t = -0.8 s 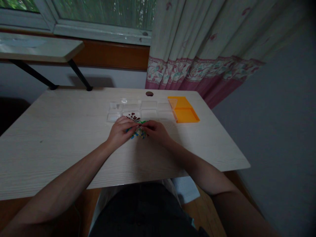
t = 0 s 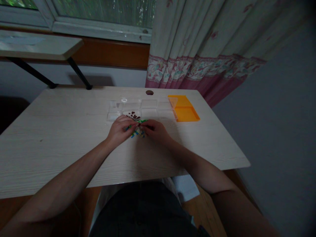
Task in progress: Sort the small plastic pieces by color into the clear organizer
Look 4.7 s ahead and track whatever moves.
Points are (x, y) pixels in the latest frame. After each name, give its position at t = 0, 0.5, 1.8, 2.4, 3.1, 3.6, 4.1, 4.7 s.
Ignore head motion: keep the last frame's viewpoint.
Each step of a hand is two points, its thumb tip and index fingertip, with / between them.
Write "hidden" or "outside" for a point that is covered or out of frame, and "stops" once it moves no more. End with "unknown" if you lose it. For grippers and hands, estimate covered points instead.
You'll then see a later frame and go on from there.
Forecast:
pile of small green, blue and yellow plastic pieces: (139, 130) (139, 130) (139, 130) (128, 130) (128, 130) (128, 130) (129, 130) (133, 130)
left hand: (137, 126)/(139, 124) (138, 126)/(139, 125) (125, 115)/(126, 114) (127, 115)/(129, 115) (128, 116)/(130, 116) stops
right hand: (141, 127)/(138, 127) (141, 128)/(137, 127) (142, 129)/(137, 126) (133, 136)/(129, 132) (133, 135)/(130, 132) (134, 135)/(129, 132) (134, 134)/(131, 133) (135, 130)/(133, 128)

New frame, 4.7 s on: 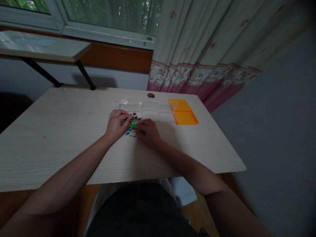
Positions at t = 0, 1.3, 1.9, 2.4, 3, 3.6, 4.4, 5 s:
left hand: (132, 118)/(132, 118) (137, 125)/(139, 121) (137, 125)/(139, 121) (137, 125)/(139, 121) (130, 119)/(130, 117) (127, 118)/(129, 115) stops
right hand: (136, 131)/(134, 129) (140, 124)/(139, 124) (140, 124)/(139, 124) (140, 124)/(138, 124) (140, 124)/(138, 124) (140, 124)/(138, 124) (135, 134)/(130, 128) (138, 132)/(135, 129)

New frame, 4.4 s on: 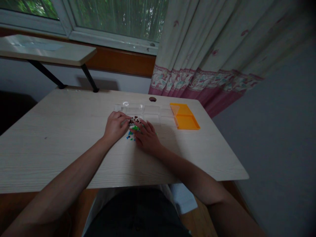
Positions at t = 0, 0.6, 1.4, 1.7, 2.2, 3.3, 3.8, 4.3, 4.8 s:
left hand: (129, 120)/(131, 119) (129, 121)/(132, 119) (131, 122)/(133, 120) (132, 124)/(135, 122) (132, 124)/(135, 122) (140, 132)/(142, 127) (140, 131)/(142, 126) (136, 127)/(139, 123) (130, 120)/(129, 118)
right hand: (136, 138)/(131, 131) (139, 136)/(136, 133) (139, 136)/(136, 133) (139, 135)/(137, 133) (138, 137)/(136, 134) (142, 128)/(141, 129) (143, 128)/(141, 129) stops

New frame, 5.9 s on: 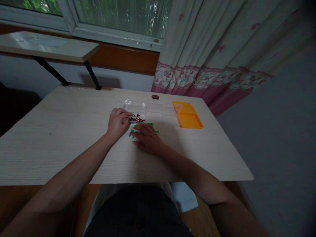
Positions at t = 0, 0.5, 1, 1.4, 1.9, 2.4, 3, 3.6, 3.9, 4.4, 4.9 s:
pile of small green, blue and yellow plastic pieces: (138, 130) (137, 130) (137, 130) (137, 130) (138, 130) (138, 130) (137, 130) (137, 130) (138, 130) (145, 131) (145, 131)
left hand: (128, 117)/(133, 115) (129, 117)/(133, 115) (129, 117)/(133, 115) (129, 117)/(134, 115) (129, 117)/(134, 115) (130, 118)/(135, 116) (130, 118)/(136, 117) (131, 119)/(136, 117) (131, 119)/(136, 117) (137, 125)/(141, 122) (141, 129)/(144, 125)
right hand: (134, 143)/(130, 135) (140, 135)/(136, 133) (141, 133)/(138, 130) (141, 132)/(139, 130) (142, 133)/(140, 130) (142, 133)/(140, 132) (141, 133)/(138, 131) (139, 133)/(137, 131) (139, 133)/(137, 132) (142, 129)/(141, 128) (144, 127)/(142, 128)

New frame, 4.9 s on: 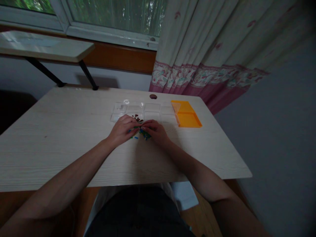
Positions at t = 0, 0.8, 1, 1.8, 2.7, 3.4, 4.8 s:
left hand: (139, 129)/(142, 125) (139, 129)/(140, 127) (138, 127)/(138, 125) (127, 117)/(128, 117) (130, 120)/(132, 120) (133, 136)/(137, 129) (138, 132)/(140, 127)
right hand: (142, 127)/(140, 128) (142, 126)/(140, 128) (144, 126)/(140, 127) (150, 122)/(146, 122) (154, 120)/(151, 120) (157, 130)/(152, 129) (148, 129)/(145, 124)

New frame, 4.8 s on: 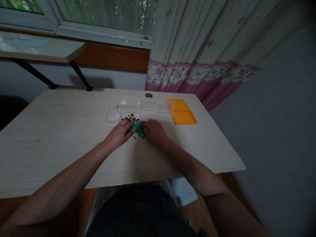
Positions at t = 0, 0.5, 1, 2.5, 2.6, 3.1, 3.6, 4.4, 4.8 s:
left hand: (134, 131)/(137, 126) (132, 130)/(135, 124) (131, 129)/(136, 125) (130, 131)/(135, 127) (130, 131)/(135, 127) (133, 131)/(133, 131) (133, 130)/(132, 132) (137, 127)/(135, 125) (133, 124)/(135, 122)
right hand: (145, 128)/(141, 123) (146, 127)/(142, 124) (149, 127)/(143, 123) (146, 129)/(139, 126) (146, 129)/(139, 125) (145, 128)/(139, 125) (145, 128)/(139, 126) (140, 130)/(138, 128) (146, 122)/(146, 121)

